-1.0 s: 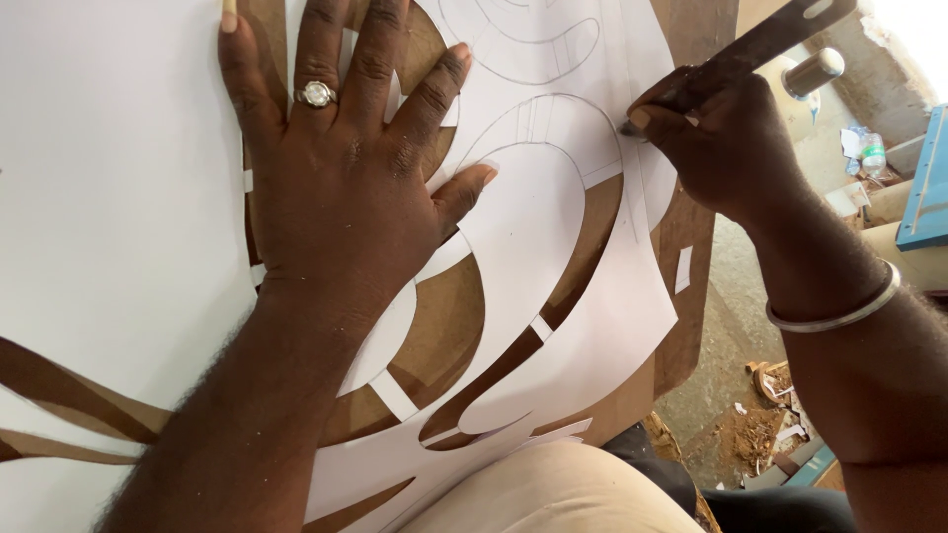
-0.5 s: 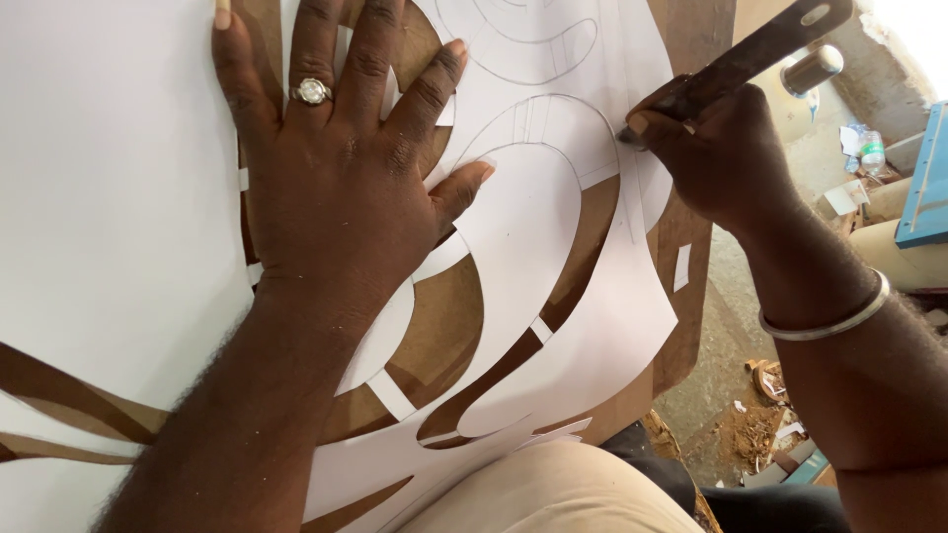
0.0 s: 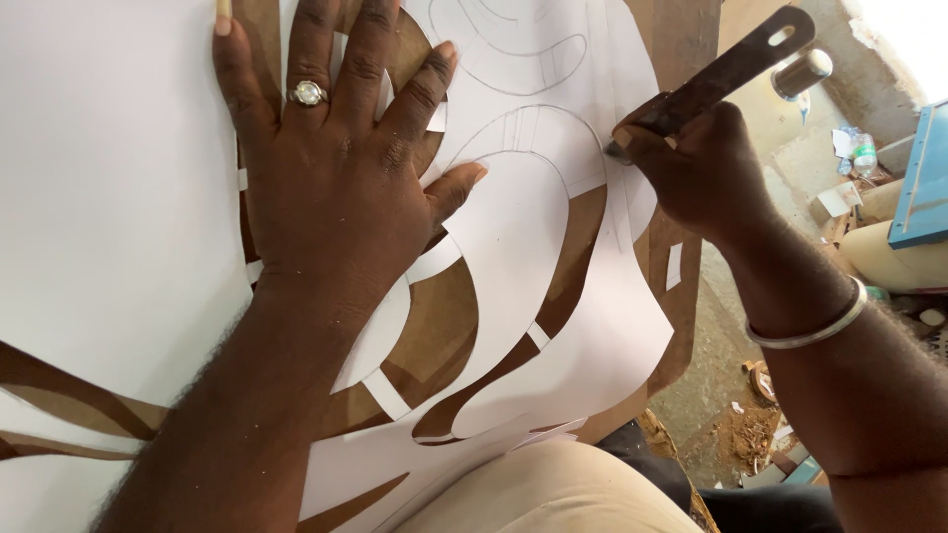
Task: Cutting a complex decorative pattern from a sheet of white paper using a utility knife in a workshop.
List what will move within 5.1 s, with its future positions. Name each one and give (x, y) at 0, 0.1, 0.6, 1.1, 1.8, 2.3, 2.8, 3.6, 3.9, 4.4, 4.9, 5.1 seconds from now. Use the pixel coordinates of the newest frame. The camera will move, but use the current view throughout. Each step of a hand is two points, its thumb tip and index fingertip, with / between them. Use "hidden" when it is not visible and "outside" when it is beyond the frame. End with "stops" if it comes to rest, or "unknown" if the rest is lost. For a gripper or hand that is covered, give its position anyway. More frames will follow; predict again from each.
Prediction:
flat metal utility knife: (714, 83) (715, 82) (696, 83) (706, 69) (707, 66) (707, 77) (697, 76) (746, 92) (768, 90) (752, 116) (747, 116) (755, 120)
small curved white paper cutout: (570, 144) (570, 144) (570, 144) (570, 144) (570, 144) (570, 144) (570, 144) (570, 144) (584, 119) (586, 76) (582, 81) (589, 104)
left hand: (479, 174)/(439, 62) (476, 174)/(440, 61) (526, 150)/(462, 17) (562, 128)/outside (576, 121)/outside (573, 116)/outside (575, 121)/outside (606, 166)/(557, 6) (608, 203)/(589, 64) (568, 114)/(566, 74) (557, 104)/(564, 90) (549, 103)/(555, 92)
right hand: (626, 135)/(624, 135) (627, 134)/(625, 135) (623, 133)/(620, 132) (636, 123)/(628, 127) (645, 126)/(641, 130) (642, 138)/(639, 143) (641, 140)/(639, 143) (661, 133)/(645, 141) (677, 116)/(649, 120) (692, 89)/(658, 84) (710, 87)/(672, 73) (731, 90)/(687, 72)

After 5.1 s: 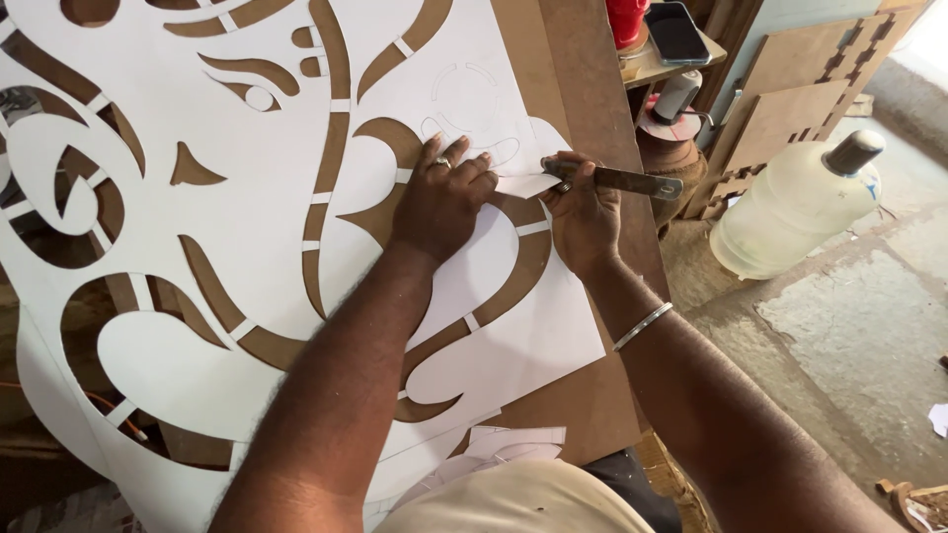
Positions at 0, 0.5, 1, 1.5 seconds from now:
flat metal utility knife: (615, 179) (613, 178) (601, 175) (546, 131)
small curved white paper cutout: (523, 185) (513, 217) (523, 336) hidden
left hand: (479, 183)/(489, 178) (477, 199)/(487, 197) (495, 301)/(485, 267) (472, 247)/(456, 207)
right hand: (589, 163)/(563, 158) (589, 163)/(562, 157) (576, 163)/(550, 159) (505, 153)/(498, 146)

